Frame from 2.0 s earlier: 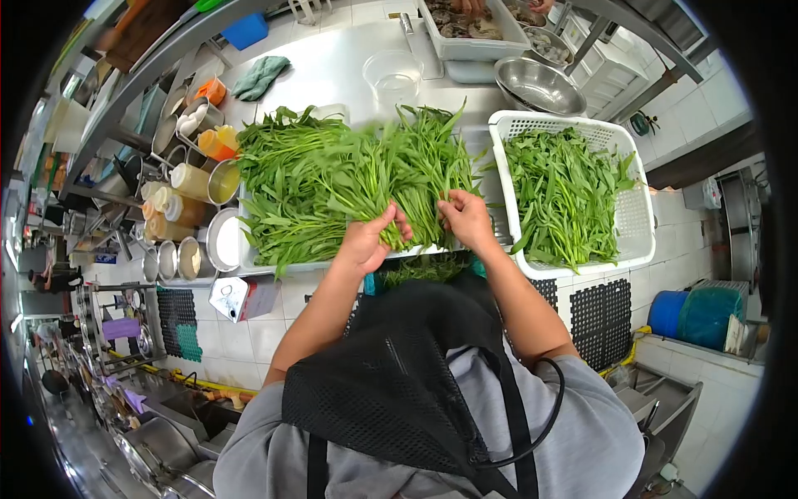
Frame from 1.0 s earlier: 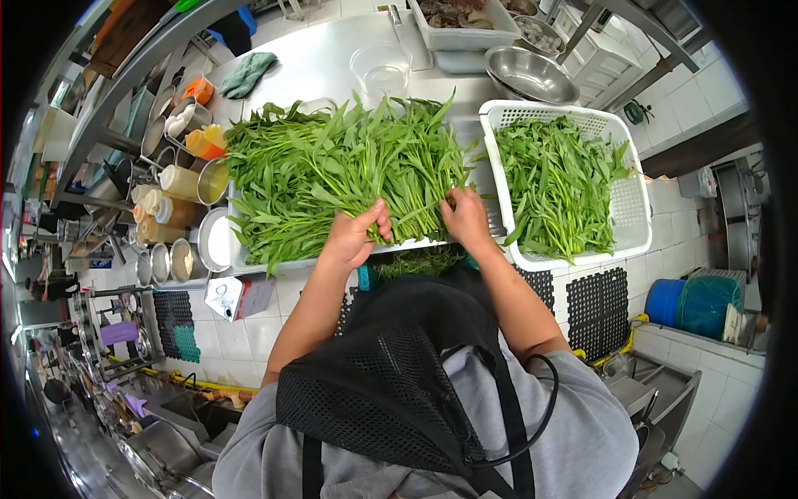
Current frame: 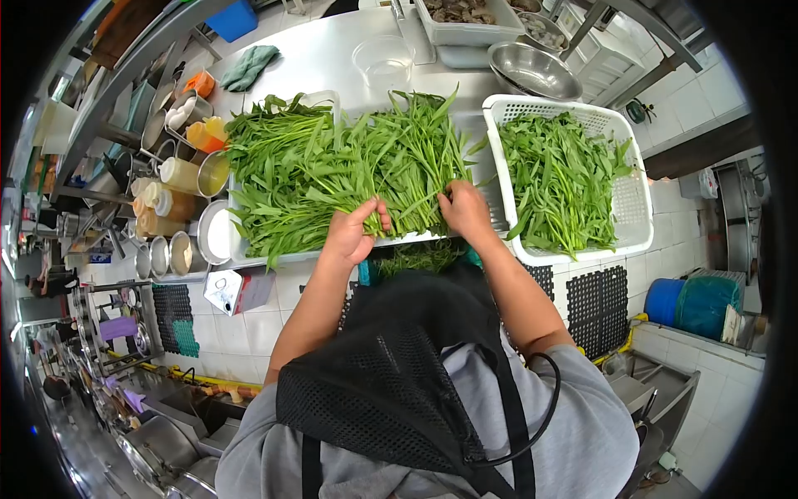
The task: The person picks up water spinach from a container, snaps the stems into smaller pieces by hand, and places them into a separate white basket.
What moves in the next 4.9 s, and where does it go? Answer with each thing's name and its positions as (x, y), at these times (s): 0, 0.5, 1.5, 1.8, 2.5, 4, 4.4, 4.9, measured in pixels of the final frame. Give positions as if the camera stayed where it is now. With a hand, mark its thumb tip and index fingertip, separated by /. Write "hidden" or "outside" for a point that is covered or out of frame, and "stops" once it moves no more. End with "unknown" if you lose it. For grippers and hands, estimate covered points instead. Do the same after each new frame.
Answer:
bunch of water spinach: (334, 181) (333, 174) (351, 152) (421, 198) (403, 189) (289, 214) (284, 205) hidden
left hand: (374, 195)/(377, 195) (374, 193)/(376, 189) (411, 198)/(411, 190) (424, 226)/(426, 216) (415, 253)/(408, 226) (302, 209)/(298, 175) (302, 210)/(296, 172) (435, 318)/(460, 268)
right hand: (445, 191)/(450, 187) (444, 173)/(443, 173) (424, 197)/(421, 202) (441, 206)/(433, 209) (383, 237)/(386, 220) (438, 219)/(442, 207) (450, 216)/(454, 206) (446, 213)/(449, 202)

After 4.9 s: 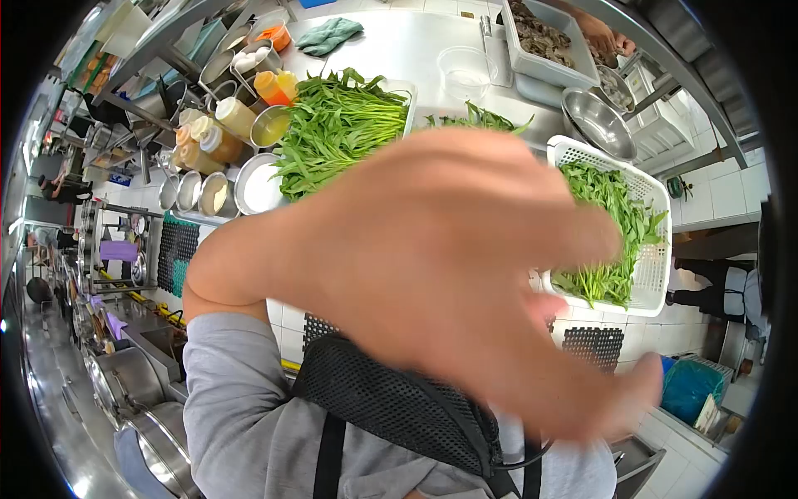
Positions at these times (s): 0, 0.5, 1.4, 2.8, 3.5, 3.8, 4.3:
bunch of water spinach: hidden hidden hidden (466, 156) (455, 171) (464, 178) (457, 170)
left hand: (536, 311)/(569, 273) (519, 387)/(560, 361) (506, 254)/(543, 251) (470, 197)/(462, 198) (462, 190)/(456, 195) (472, 199)/(471, 200) (460, 194)/(458, 193)
right hand: (492, 231)/(497, 221) (493, 237)/(498, 228) (497, 236)/(502, 228) (471, 212)/(478, 210) (478, 215)/(477, 217) (470, 224)/(470, 228) (501, 214)/(496, 214)

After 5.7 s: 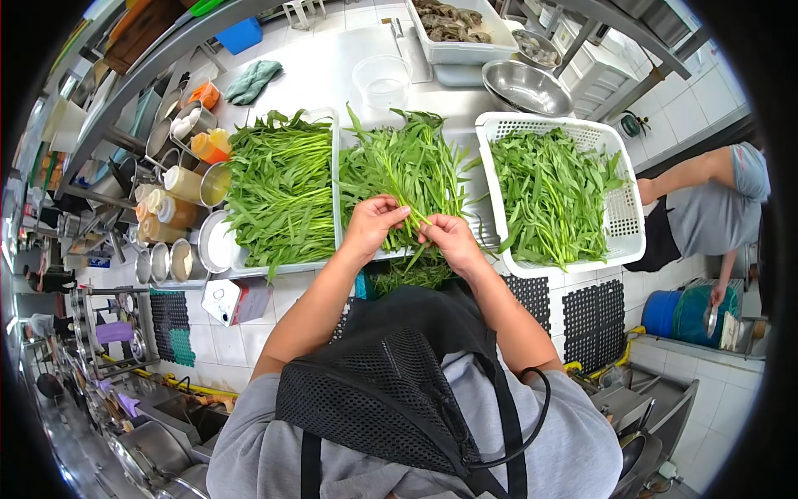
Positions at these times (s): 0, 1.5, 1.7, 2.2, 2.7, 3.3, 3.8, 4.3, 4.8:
bunch of water spinach: (384, 178) (384, 188) (386, 186) (376, 185) (376, 202) (377, 182) (395, 187) (395, 198) (390, 206)
left hand: (406, 205)/(402, 205) (411, 204)/(407, 207) (418, 207)/(415, 208) (385, 213)/(387, 208) (394, 223)/(388, 240) (393, 191)/(409, 202) (419, 205)/(431, 214) (423, 219)/(436, 224) (425, 230)/(435, 232)
right hand: (422, 223)/(419, 229) (427, 225)/(422, 230) (430, 224)/(425, 228) (440, 255)/(439, 254) (445, 213)/(454, 213) (433, 241)/(424, 218) (434, 250)/(430, 245) (448, 235)/(446, 240) (448, 240)/(447, 243)

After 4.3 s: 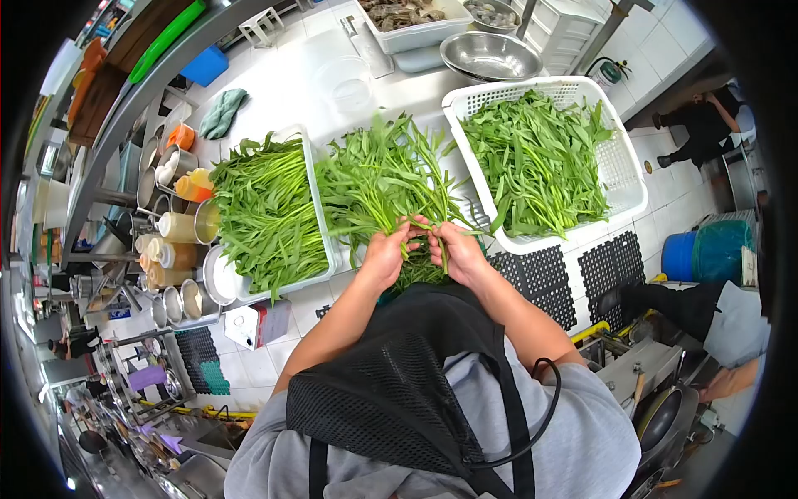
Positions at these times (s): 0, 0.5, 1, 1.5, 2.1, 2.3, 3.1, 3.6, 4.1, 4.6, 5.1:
bunch of water spinach: (374, 200) (371, 208) (361, 201) (359, 195) (341, 173) (344, 180) (351, 185) (360, 215) (366, 214) (348, 206) (397, 261)
left hand: (406, 215)/(421, 217) (410, 226)/(422, 225) (376, 214)/(392, 215) (371, 208)/(379, 232) (356, 186)/(371, 182) (364, 187)/(375, 182) (383, 197)/(382, 191) (401, 225)/(402, 218) (402, 228)/(403, 223) (384, 212)/(383, 206) (384, 245)/(387, 228)
right hand: (436, 226)/(434, 231) (437, 229)/(437, 233) (439, 260)/(444, 256) (434, 200)/(437, 193) (402, 204)/(405, 201) (401, 222)/(404, 218) (412, 219)/(411, 221) (428, 224)/(427, 231) (439, 247)/(436, 252) (412, 242)/(411, 244) (419, 223)/(417, 232)

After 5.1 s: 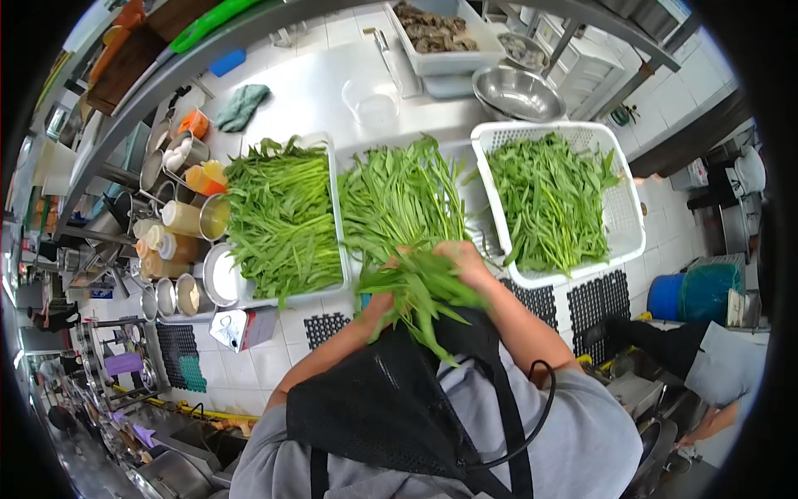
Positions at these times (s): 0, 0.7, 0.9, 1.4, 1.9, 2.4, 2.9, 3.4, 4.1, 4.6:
bunch of water spinach: (414, 284) (327, 231) (355, 219) (370, 215) (366, 221) (339, 212) (356, 219) (366, 222) (368, 218) (374, 208)
left hand: (404, 268)/(409, 251) (372, 227)/(386, 235) (382, 222)/(396, 222) (405, 226)/(408, 225) (402, 243)/(409, 236) (382, 236)/(385, 232) (372, 233)/(378, 248) (399, 232)/(405, 231) (398, 232)/(402, 241) (408, 232)/(409, 228)
right hand: (438, 249)/(435, 258) (443, 215)/(447, 212) (441, 221)/(438, 211) (424, 242)/(422, 245) (428, 254)/(426, 258) (423, 280)/(426, 273) (452, 213)/(461, 213) (424, 234)/(426, 230) (451, 231)/(455, 229) (421, 246)/(421, 250)

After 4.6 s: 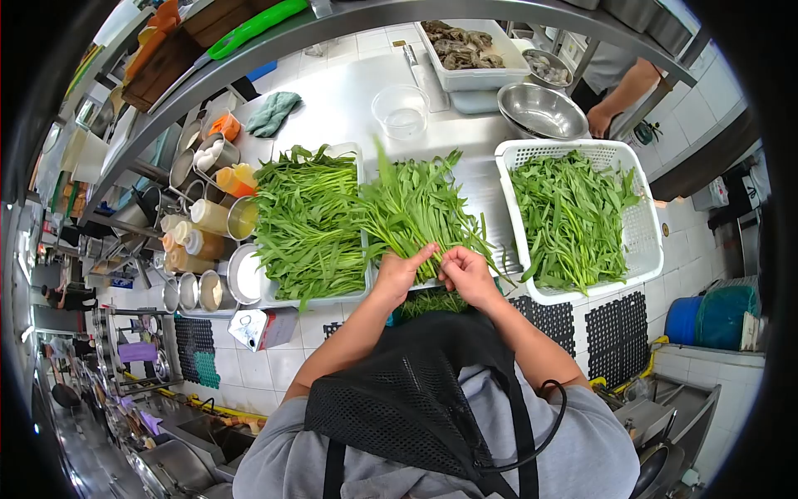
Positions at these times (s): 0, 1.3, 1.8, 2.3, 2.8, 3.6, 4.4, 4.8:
bunch of water spinach: (399, 218) (377, 225) (408, 224) (425, 283) (395, 249) (365, 227) (456, 321) (435, 307)
left hand: (431, 243)/(431, 240) (405, 241)/(411, 261) (430, 245)/(438, 247) (443, 271)/(443, 257) (423, 267)/(423, 260) (399, 232)/(407, 236) (439, 276)/(445, 263) (426, 265)/(426, 251)
right hand: (442, 258)/(442, 261) (465, 235)/(472, 238) (452, 252)/(450, 243) (450, 257)/(443, 259) (454, 280)/(457, 286) (440, 247)/(435, 234) (445, 249)/(440, 255) (451, 263)/(450, 268)

